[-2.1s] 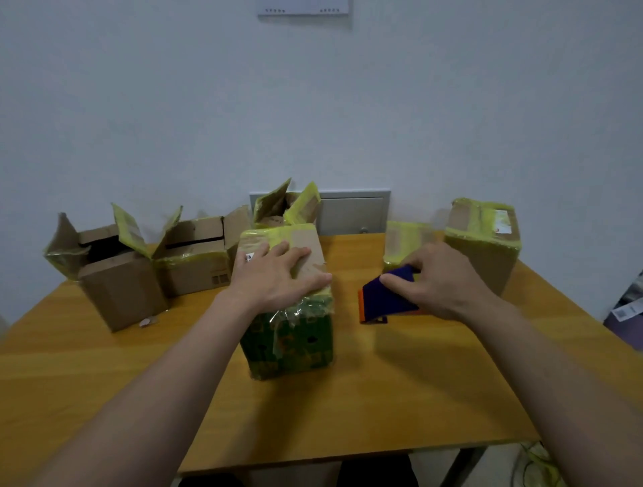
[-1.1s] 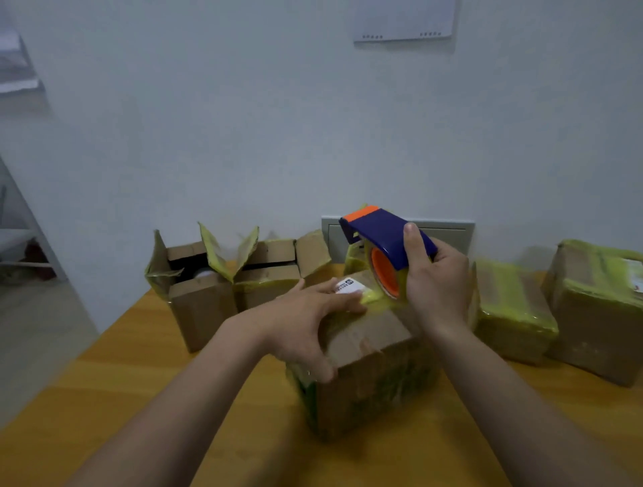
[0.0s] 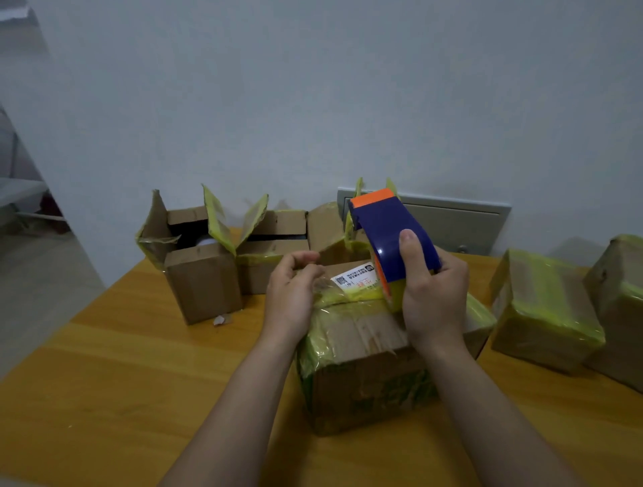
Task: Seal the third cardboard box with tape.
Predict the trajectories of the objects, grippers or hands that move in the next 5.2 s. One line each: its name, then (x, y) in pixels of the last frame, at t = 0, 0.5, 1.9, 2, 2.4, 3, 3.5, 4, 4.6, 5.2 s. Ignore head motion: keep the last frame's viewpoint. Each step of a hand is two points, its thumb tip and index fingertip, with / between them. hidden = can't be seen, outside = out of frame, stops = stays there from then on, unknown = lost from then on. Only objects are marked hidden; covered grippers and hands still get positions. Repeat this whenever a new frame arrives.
blue and orange tape dispenser: (392, 241) (399, 247) (405, 246) (406, 246) (408, 244) (414, 245) (498, 254) (507, 278) (511, 294) (554, 334)
green-printed cardboard box: (382, 351) (382, 351) (382, 351) (382, 351) (382, 351) (388, 357) (407, 369) (415, 355) (417, 354) (422, 362)
left hand: (321, 264)/(322, 256) (323, 276)/(317, 257) (339, 344)/(330, 275) (310, 255)/(318, 260) (312, 267)/(322, 279) (372, 315)/(355, 274) (366, 372)/(387, 305) (530, 452)/(448, 326) (384, 364)/(399, 310) (433, 273)/(438, 283)
right hand: (403, 233)/(394, 270) (421, 232)/(404, 244) (436, 236)/(413, 238) (437, 236)/(416, 239) (436, 236)/(413, 240) (446, 236)/(414, 242) (551, 226)/(510, 245) (561, 247)/(532, 266) (546, 257)/(533, 289) (642, 310)/(608, 356)

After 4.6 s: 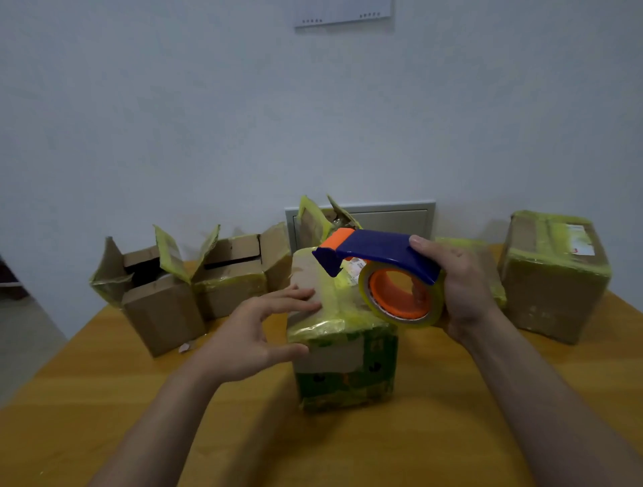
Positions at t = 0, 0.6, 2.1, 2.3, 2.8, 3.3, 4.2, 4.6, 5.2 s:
blue and orange tape dispenser: (388, 269) (384, 287) (427, 316) (424, 317) (417, 321) (473, 317) (471, 318) (464, 324) (407, 274)
left hand: (312, 347)/(321, 301) (297, 260)/(329, 270) (300, 329)/(299, 320) (300, 330)/(301, 320) (318, 278)/(325, 255) (351, 289)/(348, 267) (397, 295)/(349, 270) (402, 302)/(351, 272) (355, 333)/(353, 286)
right hand: (408, 238)/(398, 262) (426, 259)/(415, 294) (438, 285)/(434, 301) (422, 289)/(428, 303) (423, 298)/(417, 303) (474, 283)/(479, 308) (464, 290)/(485, 307) (448, 304)/(486, 313) (424, 243)/(434, 289)

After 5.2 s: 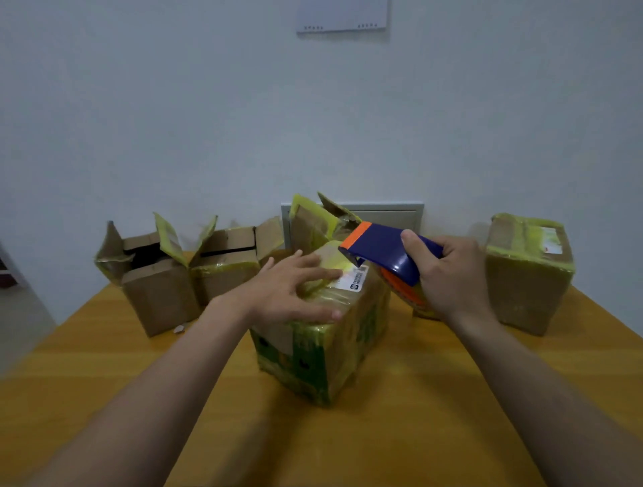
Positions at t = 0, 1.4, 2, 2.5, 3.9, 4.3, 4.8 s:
blue and orange tape dispenser: (389, 257) (310, 237) (315, 238) stops
left hand: (341, 310)/(342, 271) (256, 258)/(270, 258) (267, 262)/(266, 258) (294, 300)/(270, 262) (304, 334)/(290, 326) (277, 286)/(274, 278) (265, 267)/(265, 274)
right hand: (405, 228)/(413, 272) (326, 218)/(307, 241) (333, 218)/(313, 237) (332, 218)/(314, 236) (337, 221)/(320, 233) (333, 221)/(318, 232) (339, 221)/(321, 235)

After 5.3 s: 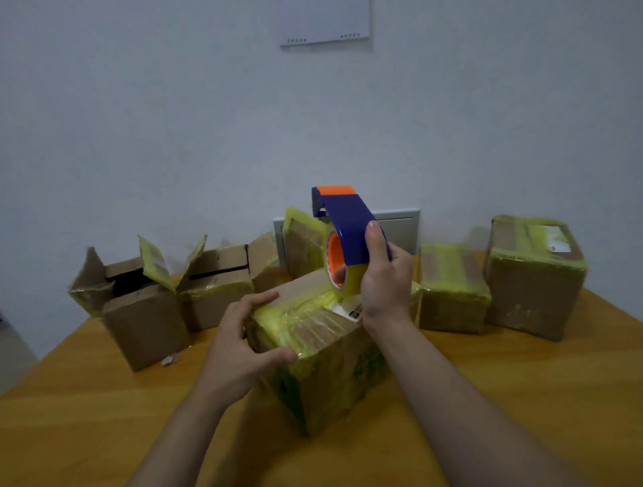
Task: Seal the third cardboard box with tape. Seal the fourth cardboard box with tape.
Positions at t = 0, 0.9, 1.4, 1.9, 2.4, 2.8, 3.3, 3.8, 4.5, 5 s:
blue and orange tape dispenser: (347, 234) (442, 227) (409, 225) (409, 228) (414, 235) (402, 210) (378, 215) (394, 203) (323, 273) (293, 274)
green-printed cardboard box: (323, 346) (393, 269) (384, 259) stops
narrow cardboard box with white and blue label: (304, 244) (304, 244) (313, 249) (304, 236) (287, 233) (299, 232) (286, 211) (304, 214) (262, 371) (247, 380)
left hand: (295, 356)/(279, 293) (404, 280)/(372, 241) (355, 230)/(350, 193) (327, 191)/(319, 194) (297, 182)/(289, 187) (312, 184)/(299, 188) (321, 181)/(286, 172) (279, 154)/(254, 164) (227, 354)/(227, 313) (287, 360)/(252, 290)
right hand: (377, 225)/(351, 238) (470, 217)/(447, 221) (424, 223)/(407, 230) (423, 223)/(408, 232) (430, 227)/(412, 242) (420, 197)/(403, 215) (393, 200)/(382, 216) (414, 193)/(399, 205) (347, 265)/(325, 275) (306, 258)/(291, 277)

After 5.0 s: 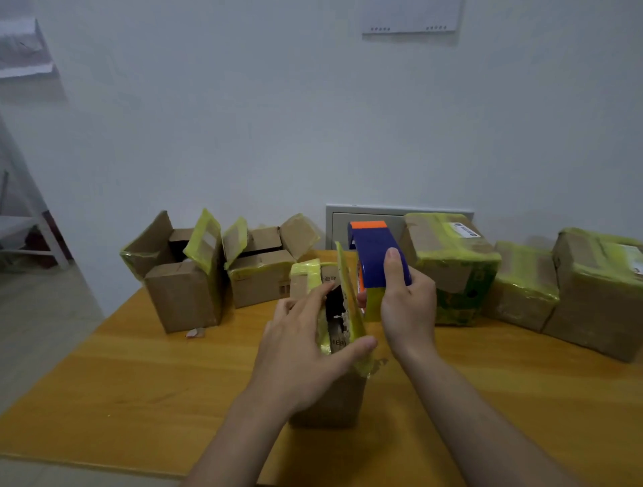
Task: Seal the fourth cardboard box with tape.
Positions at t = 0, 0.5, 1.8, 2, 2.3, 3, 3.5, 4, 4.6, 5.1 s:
blue and orange tape dispenser: (376, 263) (375, 250) (369, 258) (372, 269) (366, 268) (363, 275) (368, 275) (372, 281) (375, 284) (404, 277)
narrow cardboard box with white and blue label: (330, 351) (328, 330) (339, 337) (342, 340) stops
left hand: (374, 340)/(337, 273) (377, 360)/(328, 287) (308, 294)/(309, 295) (298, 305)/(300, 281) (275, 277)/(284, 267) (307, 278)/(316, 284) (280, 287)/(283, 289) (276, 297)/(278, 300) (280, 290)/(286, 253) (312, 288)/(311, 280)
right hand: (393, 251)/(371, 266) (395, 235)/(378, 249) (391, 241)/(380, 246) (401, 241)/(390, 249) (390, 245)/(381, 267) (391, 259)/(379, 276) (388, 254)/(381, 269) (378, 249)/(372, 272) (375, 249)/(375, 275) (397, 238)/(400, 263)

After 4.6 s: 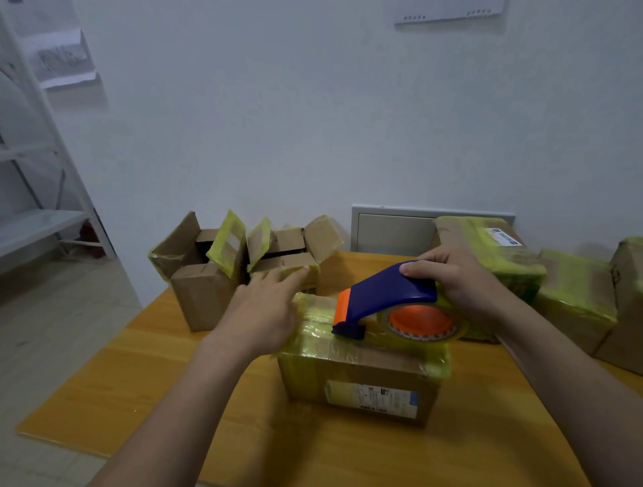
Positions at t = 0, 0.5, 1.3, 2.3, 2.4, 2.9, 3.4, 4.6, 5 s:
blue and orange tape dispenser: (398, 300) (431, 295) (471, 310) (526, 324) (555, 328) (540, 334) (512, 329) (415, 270) (419, 272)
left hand: (298, 298)/(307, 260) (332, 297)/(332, 287) (361, 297)/(361, 278) (421, 306)/(420, 297) (426, 307)/(420, 300) (433, 312)/(414, 306) (453, 326)/(410, 307) (392, 345)/(376, 312) (343, 318)/(325, 285)
right hand: (399, 263)/(398, 289) (424, 252)/(427, 278) (466, 264)/(463, 290) (528, 283)/(531, 308) (554, 282)/(559, 309) (483, 296)/(526, 311) (486, 290)/(524, 317) (445, 255)/(422, 263) (453, 257)/(429, 262)

